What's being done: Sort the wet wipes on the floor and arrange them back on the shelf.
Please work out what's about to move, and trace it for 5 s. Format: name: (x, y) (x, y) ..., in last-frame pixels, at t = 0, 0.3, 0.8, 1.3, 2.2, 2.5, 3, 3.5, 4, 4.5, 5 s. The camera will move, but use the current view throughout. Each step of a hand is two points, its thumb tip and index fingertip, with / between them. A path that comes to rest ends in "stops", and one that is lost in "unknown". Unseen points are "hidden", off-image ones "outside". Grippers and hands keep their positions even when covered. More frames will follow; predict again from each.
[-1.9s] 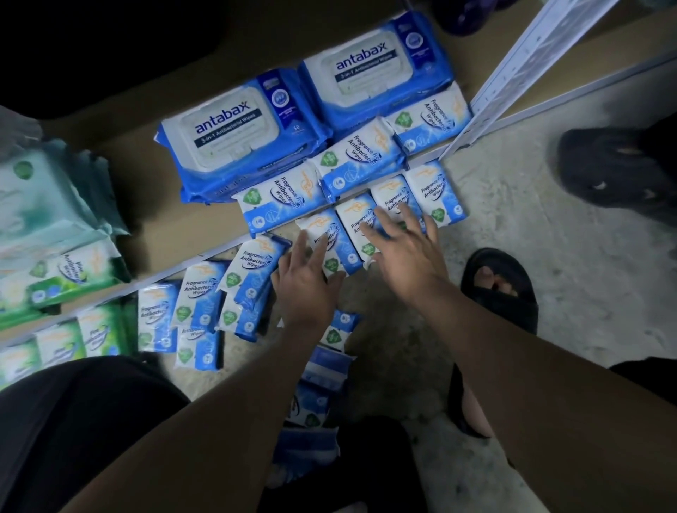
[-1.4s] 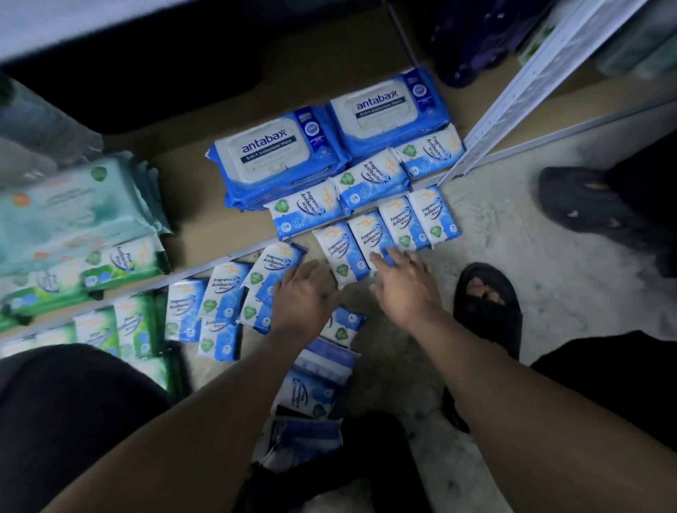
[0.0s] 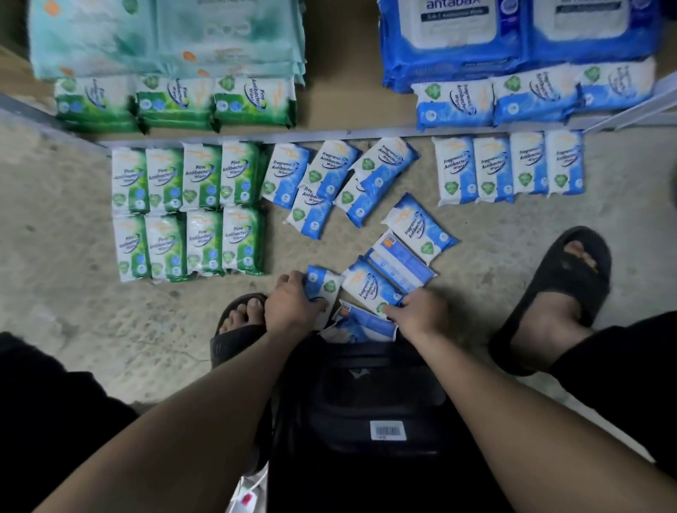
small blue wipes pack: (323, 290) (308, 285) (309, 286) (313, 280) (302, 286) (301, 283) (338, 238) (571, 200) (553, 243) (513, 248) (503, 246)
small blue wipes pack: (342, 333) (342, 333) (342, 333) (342, 333) (334, 330) (340, 327) (407, 280) (670, 267) (664, 303) (574, 298) (551, 288)
small blue wipes pack: (366, 320) (366, 320) (359, 316) (389, 248) (392, 241) stops
small blue wipes pack: (370, 287) (359, 265) stops
left hand: (325, 301)/(304, 279) (315, 288)/(296, 276) (314, 286)/(297, 277) (316, 279)/(305, 274) (305, 284)/(295, 282) (309, 276)/(298, 279) (348, 230)/(321, 225) (575, 180)/(558, 128) (541, 208)/(533, 197) (508, 214)/(496, 199) (503, 252)/(472, 251)
right hand: (381, 308)/(400, 311) (379, 288)/(388, 280) (381, 310)/(386, 304) (416, 261)/(423, 258) (343, 322)/(349, 316) (348, 313)/(356, 319) (424, 271)/(432, 282) outside outside (624, 288)/(602, 299) (593, 272)/(588, 280)

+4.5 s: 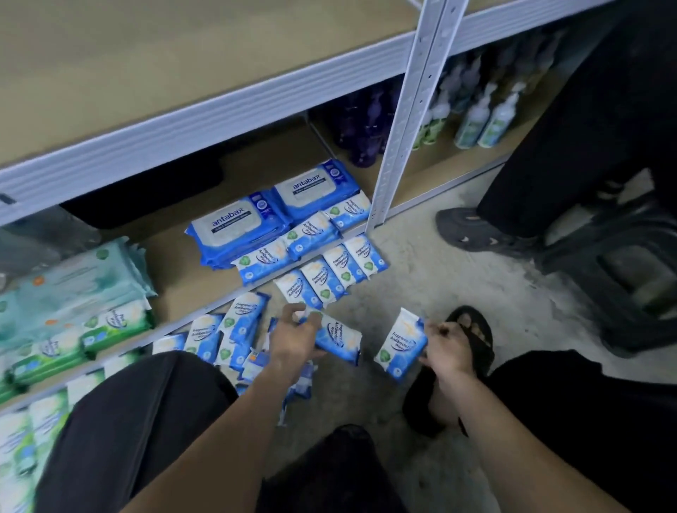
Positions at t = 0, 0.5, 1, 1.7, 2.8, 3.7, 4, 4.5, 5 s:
small blue wipes pack: (332, 335) (346, 333) (360, 337) (369, 302) stops
small blue wipes pack: (401, 344) (397, 343) (397, 334) (387, 285) (393, 290) stops
small blue wipes pack: (273, 370) (273, 370) (273, 370) (273, 370) (266, 371) (274, 377) (274, 347) (329, 286) (360, 295)
small blue wipes pack: (256, 407) (256, 407) (256, 407) hidden (260, 404) (249, 407) (228, 359) (278, 294) (306, 287)
left hand: (315, 316)/(307, 309) (348, 336)/(334, 345) (363, 355)/(349, 346) (371, 313)/(356, 306) (246, 402)/(231, 394) (239, 409)/(225, 401) (221, 348)/(210, 350) (289, 287)/(276, 278) (316, 281)/(304, 271)
right hand: (425, 320)/(427, 333) (415, 316)/(421, 322) (391, 353)/(404, 328) (394, 298)/(392, 275) (275, 394)/(278, 362) (276, 400)/(282, 369) (276, 371)/(275, 332) (327, 304)/(322, 273) (349, 313)/(351, 295)

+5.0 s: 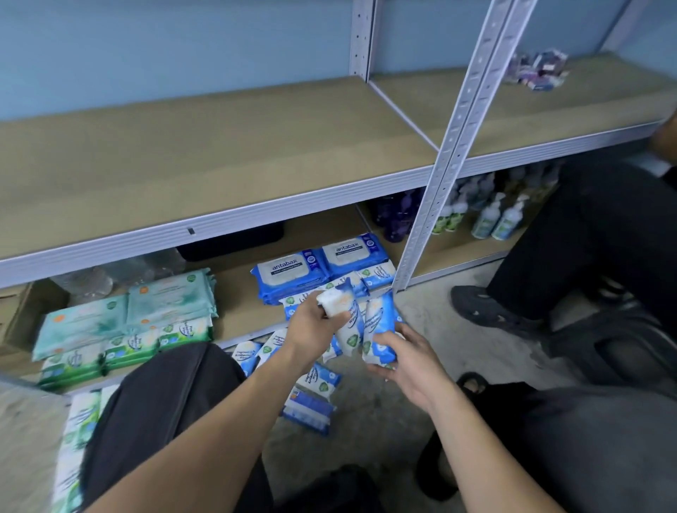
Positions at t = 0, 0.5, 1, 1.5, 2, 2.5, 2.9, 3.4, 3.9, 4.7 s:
small blue wipes pack: (380, 328) (385, 335) (386, 381) (372, 372) (365, 370) (364, 367) (363, 362) (368, 371) stops
small blue wipes pack: (343, 315) (342, 331) (346, 382) (348, 376) stops
small blue wipes pack: (319, 380) (319, 380) (319, 380) (319, 380) (319, 380) (319, 380) (319, 380) (301, 380) (297, 388) (328, 342)
small blue wipes pack: (309, 409) (309, 409) (309, 409) (309, 409) (309, 409) (309, 409) (309, 409) (298, 413) (298, 417) (294, 341)
left hand: (350, 312)/(343, 304) (339, 316)/(332, 313) (350, 371)/(333, 370) (342, 376)/(329, 367) (327, 394)/(319, 380) (351, 394)/(331, 368) (323, 389)/(308, 369) (301, 421)/(278, 410) (293, 424)/(281, 416) (292, 321)/(273, 326)
right hand: (371, 339)/(373, 328) (385, 343)/(387, 342) (389, 381)/(390, 382) (386, 383)/(381, 363) (377, 394)/(369, 358) (377, 387)/(369, 353) (357, 388)/(356, 363) (312, 401)/(315, 379) (304, 400)/(314, 388) (326, 348)/(327, 348)

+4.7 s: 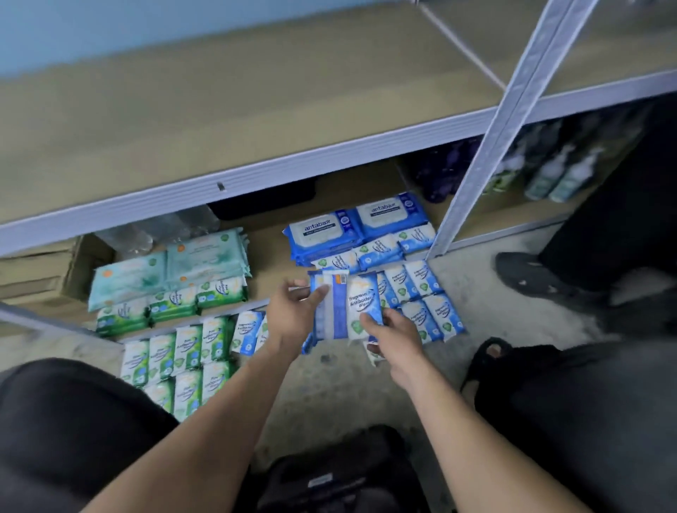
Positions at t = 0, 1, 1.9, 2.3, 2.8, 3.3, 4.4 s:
small blue wipes pack: (364, 307) (469, 290) (455, 296) (445, 301) (429, 277) stops
small blue wipes pack: (329, 305) (445, 297) (422, 290) (404, 298) (408, 279) (404, 278) (402, 281)
left hand: (327, 284)/(308, 288) (436, 278)/(443, 264) (423, 295)/(408, 282) (403, 296)/(388, 294) (402, 288)/(396, 288) (393, 289)/(387, 283) (306, 315)/(302, 310)
right hand: (362, 313)/(363, 313) (452, 302)/(462, 300) (445, 307)/(449, 307) (452, 304)/(454, 306) (441, 288)/(440, 285) (430, 284)/(436, 278) (319, 310)/(325, 315)

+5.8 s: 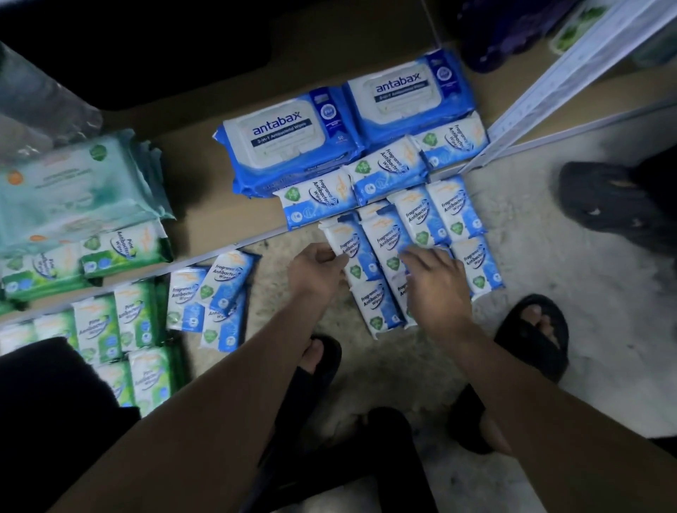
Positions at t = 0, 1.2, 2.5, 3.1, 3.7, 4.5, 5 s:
small blue wipes pack: (225, 280) hidden (227, 278) (225, 293) (174, 327) (320, 318) (433, 299)
small blue wipes pack: (222, 327) (222, 327) (222, 327) (222, 327) (225, 323) (383, 315) (507, 299)
left hand: (346, 255)/(336, 252) (330, 348)/(306, 284) (224, 290)/(205, 274) (228, 306)/(212, 301) (173, 335)/(163, 340) (320, 322)/(308, 319) (438, 304)/(418, 301)
right hand: (416, 287)/(406, 258) (404, 331)/(412, 248) (290, 325)/(293, 291) (257, 334)/(265, 306) (213, 332)/(244, 322) (392, 314)/(397, 311) (524, 298)/(527, 294)

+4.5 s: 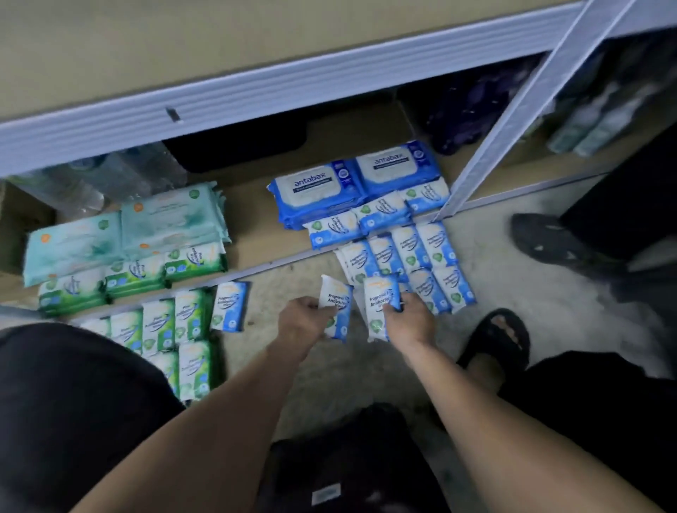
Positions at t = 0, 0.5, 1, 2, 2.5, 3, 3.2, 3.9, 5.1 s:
small blue wipes pack: (335, 307) (420, 305) (433, 292) stops
small blue wipes pack: (382, 306) (477, 303) (457, 286) stops
small blue wipes pack: (230, 306) (230, 306) (230, 306) (230, 306) (230, 306) (240, 299) (248, 299) (330, 318) (406, 306)
left hand: (336, 307)/(327, 309) (424, 307)/(409, 308) (433, 295)/(424, 305) (387, 293)/(376, 271) (274, 320)/(260, 307) (236, 308)/(227, 301) (243, 307)/(232, 297) (329, 307)/(316, 312) (394, 301)/(385, 302)
right hand: (388, 303)/(392, 303) (487, 300)/(491, 300) (470, 289)/(473, 289) (424, 289)/(426, 268) (347, 305)/(340, 284) (343, 299)/(343, 280) (345, 297)/(344, 274) (412, 304)/(418, 278) (441, 307)/(443, 277)

